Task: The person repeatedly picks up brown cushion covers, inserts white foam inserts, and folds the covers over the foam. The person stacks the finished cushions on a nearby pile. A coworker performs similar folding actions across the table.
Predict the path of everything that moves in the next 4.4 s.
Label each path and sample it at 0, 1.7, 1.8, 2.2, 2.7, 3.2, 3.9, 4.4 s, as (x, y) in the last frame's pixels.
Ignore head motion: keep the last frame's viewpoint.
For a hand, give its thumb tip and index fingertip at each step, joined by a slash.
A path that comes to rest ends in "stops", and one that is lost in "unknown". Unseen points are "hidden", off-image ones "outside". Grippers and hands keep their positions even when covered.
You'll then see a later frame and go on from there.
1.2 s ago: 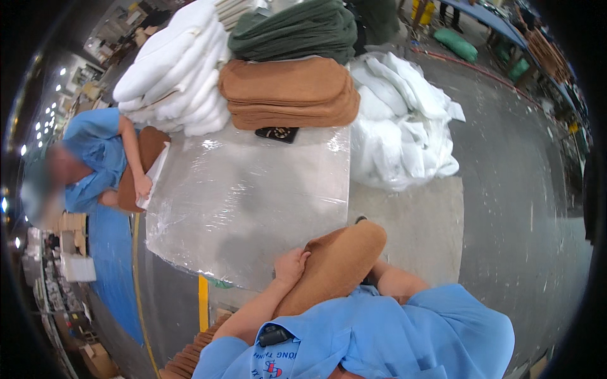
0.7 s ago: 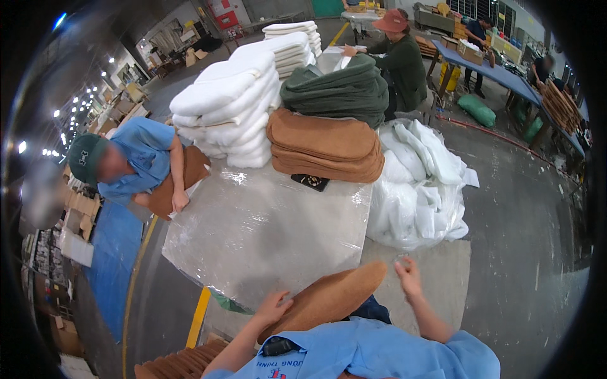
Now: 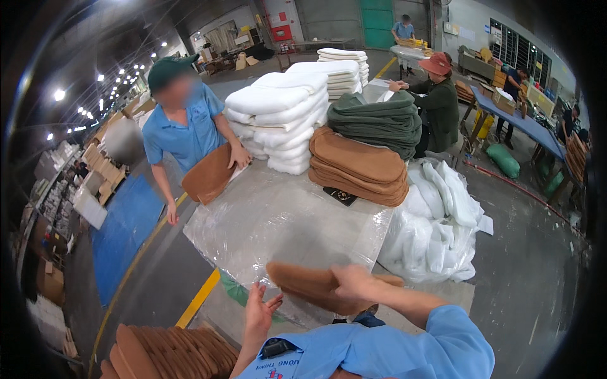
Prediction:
brown cushion cover with foam insert: (327, 288) (330, 306) (331, 309) (344, 312) (349, 320) (346, 306) (339, 308) (336, 310)
left hand: (257, 286)/(264, 283) (339, 288)/(330, 290) (340, 289)/(332, 292) (355, 275)/(347, 279) (356, 279)/(347, 284) (342, 276)/(344, 274) (270, 324)/(281, 326) (258, 315)/(276, 316)
right hand: (336, 289)/(338, 275) (358, 301)/(355, 296) (362, 302)/(357, 297) (368, 290)/(361, 286) (355, 284)/(349, 285) (402, 282)/(397, 285) (390, 262)/(376, 285) (399, 261)/(378, 279)

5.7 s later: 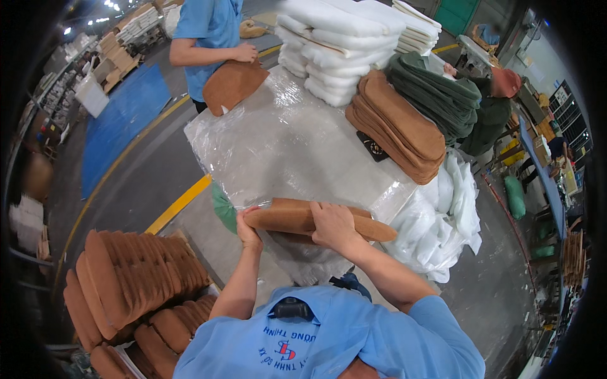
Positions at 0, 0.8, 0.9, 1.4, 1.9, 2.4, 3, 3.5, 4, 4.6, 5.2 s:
brown cushion cover with foam insert: (315, 221) (329, 165) (327, 166) (318, 209) (338, 242) (340, 234) (341, 240) (342, 242) (332, 253) (331, 249) (326, 239)
left hand: (237, 208)/(256, 204) (296, 174)/(296, 176) (290, 162)/(296, 167) (326, 210)/(333, 221) (329, 230)/(327, 238) (325, 223)/(317, 221) (335, 228)/(321, 220) (332, 224)/(322, 221) (317, 247)/(304, 251) (295, 263)/(294, 263) (278, 281)/(282, 279)
right hand: (317, 227)/(317, 211) (353, 163)/(356, 149) (350, 162)/(350, 148) (386, 116)/(377, 107) (391, 168)/(384, 181) (365, 180)/(364, 187) (358, 185)/(359, 189) (323, 210)/(314, 201) (328, 225)/(330, 219) (330, 218)/(322, 212) (365, 217)/(347, 200)

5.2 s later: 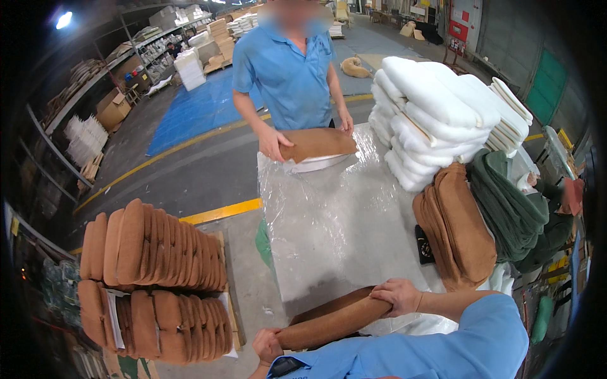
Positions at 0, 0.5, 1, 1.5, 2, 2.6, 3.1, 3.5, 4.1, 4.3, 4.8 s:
brown cushion cover with foam insert: (334, 320) (334, 320) (344, 330) (342, 335) (342, 343) (347, 341) (348, 339) (344, 331) (334, 316) (331, 304) (334, 305)
left hand: (274, 334)/(279, 332) (254, 327)/(271, 326) (305, 351)/(303, 338) (307, 373)/(309, 350) (314, 373)/(319, 353) (326, 357)/(328, 337) (306, 336)/(305, 327) (271, 332)/(279, 327) (268, 318)/(277, 313) (253, 308)/(261, 302) (265, 304)/(271, 306)
right hand: (379, 316)/(371, 296) (401, 276)/(388, 286) (383, 322)/(385, 318) (399, 329)/(395, 319) (395, 338)/(385, 325) (378, 326)/(373, 315) (383, 301)/(382, 305) (411, 290)/(393, 302) (401, 278)/(383, 289) (395, 274)/(382, 285) (406, 280)/(386, 276)

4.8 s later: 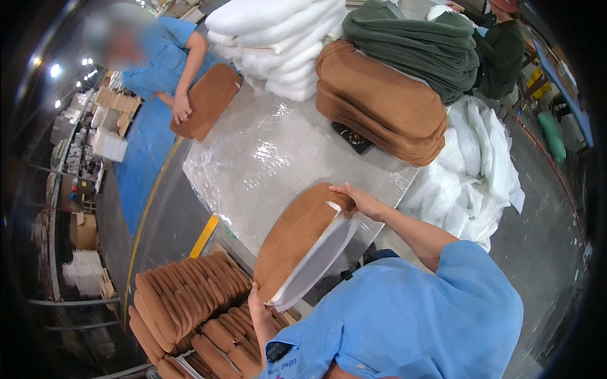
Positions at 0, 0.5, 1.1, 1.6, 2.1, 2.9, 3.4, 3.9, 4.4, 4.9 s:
brown cushion cover with foam insert: (302, 244) (297, 240) (305, 232) (322, 237) (315, 233) (322, 228) (328, 232) (329, 228) (325, 224) (324, 221)
left hand: (254, 280)/(263, 278) (242, 290)/(257, 284) (251, 293)/(255, 276) (310, 302)/(295, 287) (308, 301)/(291, 272) (333, 159)/(335, 143) (338, 151)/(345, 150) (326, 157)/(334, 163) (322, 156)/(330, 162) (310, 153)/(317, 151)
right hand: (345, 182)/(329, 190) (350, 164)/(330, 177) (357, 149)/(348, 156) (346, 150)/(337, 164) (339, 152)/(338, 153) (335, 163)/(338, 173) (332, 174)/(342, 180) (327, 187)/(335, 192) (335, 150)/(331, 146) (325, 152)/(325, 146)

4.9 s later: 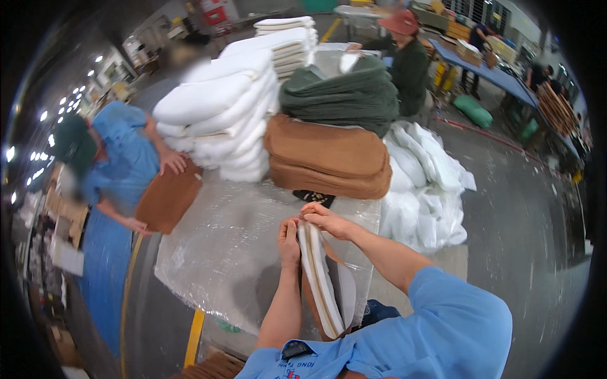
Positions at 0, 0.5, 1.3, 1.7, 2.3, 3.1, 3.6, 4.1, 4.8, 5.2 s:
brown cushion cover with foam insert: (325, 278) (313, 282) (297, 284) (298, 281) (288, 280) (302, 290) (323, 307) (315, 310) (313, 304) (312, 308)
left hand: (292, 222)/(296, 218) (305, 347)/(311, 336) (278, 338)/(272, 328) (271, 347)/(264, 331) (264, 343)/(260, 331) (251, 342)/(248, 329) (258, 339)/(268, 331) (232, 340)/(253, 334) (257, 336)/(262, 329) (311, 335)/(297, 316)
right hand: (305, 216)/(302, 211) (303, 218)/(303, 210) (324, 211)/(326, 209) (323, 203)/(326, 204) (324, 210)/(326, 208) (348, 237)/(349, 233) (366, 251)/(362, 251) (368, 232)/(354, 249) (347, 249)/(342, 253) (337, 317)/(313, 301)

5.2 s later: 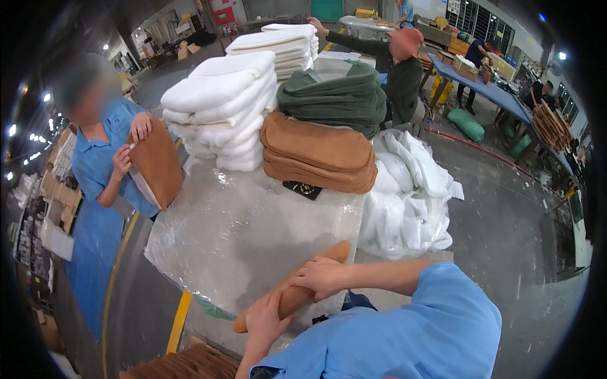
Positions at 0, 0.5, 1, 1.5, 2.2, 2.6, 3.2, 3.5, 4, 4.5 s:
brown cushion cover with foam insert: (292, 289) (295, 306) (297, 301) (297, 305) (307, 306) (289, 291) (290, 291) (288, 293) (293, 291) (296, 295)
left hand: (290, 316)/(278, 295) (271, 342)/(254, 327) (298, 329)/(285, 312) (251, 325)/(253, 320) (248, 340)/(258, 333) (224, 331)/(226, 317) (232, 335)/(240, 327) (235, 336)/(240, 328) (242, 341)/(242, 333) (248, 348)/(247, 339)
right hand: (316, 298)/(293, 282) (345, 277)/(327, 267) (318, 311)/(299, 300) (320, 257)/(326, 257) (348, 250)/(345, 258) (345, 232)/(334, 232) (347, 231)/(339, 240) (340, 241)/(338, 245) (344, 238)/(340, 243) (338, 239)/(333, 245)

